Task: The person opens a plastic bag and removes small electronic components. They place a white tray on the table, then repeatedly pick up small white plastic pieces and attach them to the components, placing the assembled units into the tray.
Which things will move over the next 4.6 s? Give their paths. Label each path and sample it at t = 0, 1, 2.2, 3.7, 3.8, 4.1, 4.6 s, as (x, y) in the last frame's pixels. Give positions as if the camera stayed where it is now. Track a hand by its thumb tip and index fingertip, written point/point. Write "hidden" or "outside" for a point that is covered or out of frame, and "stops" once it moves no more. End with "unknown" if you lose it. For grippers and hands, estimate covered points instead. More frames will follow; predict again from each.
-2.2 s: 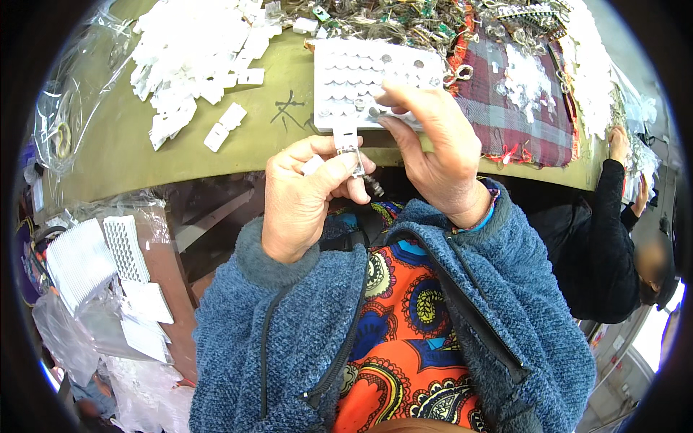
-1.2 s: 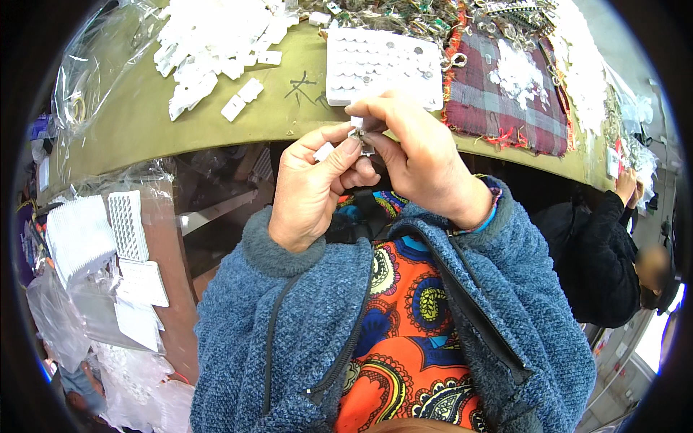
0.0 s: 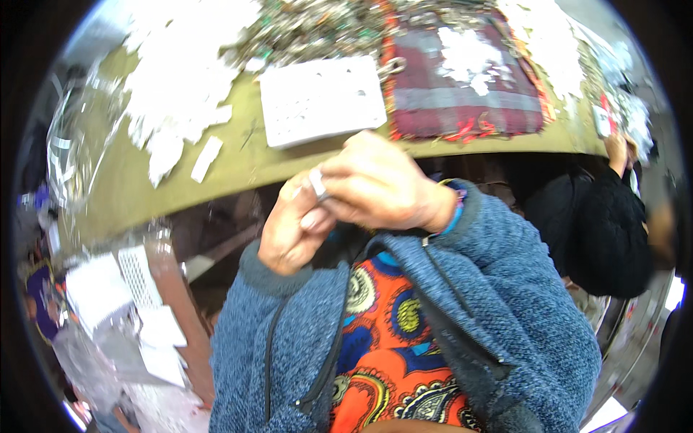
white hinged plastic battery case: (318, 185) (345, 183) (276, 199) hidden hidden hidden hidden
white hinged plastic battery case: (207, 158) (207, 158) (207, 158) (219, 179) (220, 179) (220, 180) (206, 199)
coiled LED wire with circuit board: hidden (364, 202) (298, 218) hidden hidden hidden hidden
small white plastic piece: hidden (320, 183) (248, 215) (214, 210) (215, 210) (215, 210) (202, 228)
left hand: (300, 179)/(336, 178) (334, 177)/(344, 171) (258, 198)/(278, 177) (218, 184)/(226, 168) (220, 184)/(227, 168) (219, 185)/(228, 170) (207, 206)/(218, 181)
right hand: (327, 200)/(328, 185) (475, 104)/(477, 94) (289, 193)/(283, 186) (297, 51)/(293, 52) (297, 50)/(293, 51) (263, 10)/(264, 4) (242, 136)/(240, 126)

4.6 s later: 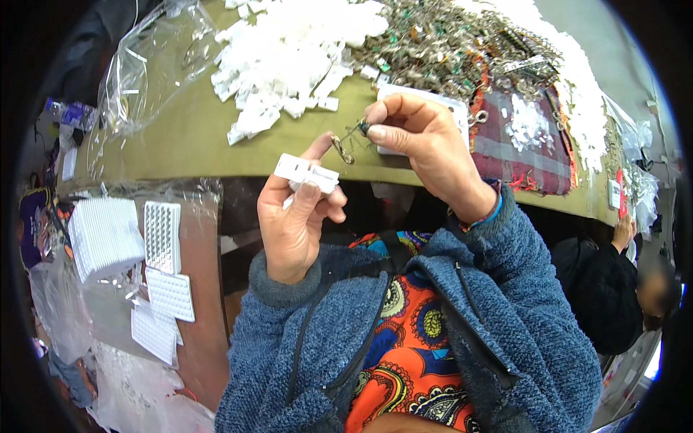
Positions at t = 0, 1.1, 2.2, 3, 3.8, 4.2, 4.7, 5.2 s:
white hinged plastic battery case: (306, 173) (333, 180) (323, 185) (346, 180) (379, 175) (419, 176) (422, 176) (419, 171)
coiled LED wire with circuit board: (348, 142) (347, 188) (348, 190) hidden hidden hidden hidden (431, 193)
small white plastic piece: (289, 200) (313, 205) (306, 207) hidden (348, 203) (383, 190) (398, 182) (384, 183)
left hand: (308, 180)/(318, 161) (334, 191)/(342, 178) (339, 190)/(326, 178) (331, 186)/(353, 174) (372, 189)/(380, 181) (410, 185)/(417, 179) (412, 182)/(418, 177) (409, 175)/(418, 166)
right hand: (370, 129)/(367, 120) (357, 191)/(357, 187) (368, 195)/(366, 188) (377, 191)/(373, 181) (391, 204)/(391, 198) (464, 143)/(465, 131) (467, 129)/(469, 120) (457, 140)/(456, 131)

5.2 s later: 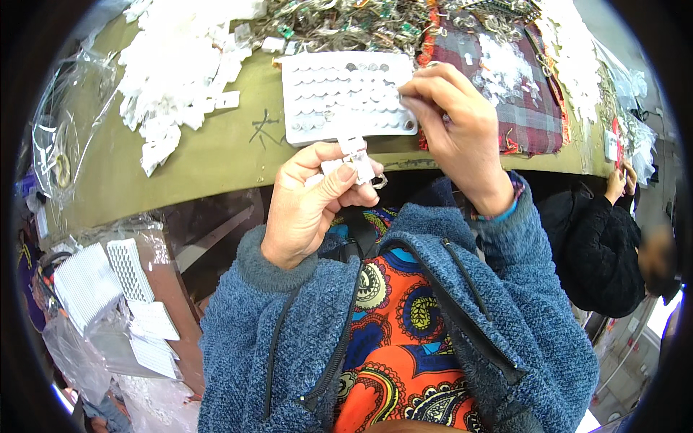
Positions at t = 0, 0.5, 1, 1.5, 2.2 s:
white hinged plastic battery case: (356, 157) (336, 162) (337, 163) (339, 156) (288, 173)
coiled LED wire with circuit board: (378, 181) (359, 188) (371, 184) (366, 181) hidden
small white plastic piece: (316, 179) (301, 196) (316, 172) (313, 165) (280, 196)
left hand: (344, 164)/(359, 146) (321, 177)/(339, 157) (338, 171)/(345, 160) (333, 163)/(342, 144) (291, 185)/(307, 175)
right hand: (406, 105)/(403, 94) (365, 180)/(340, 158) (403, 102)/(397, 73) (392, 125)/(383, 102) (320, 207)/(284, 186)

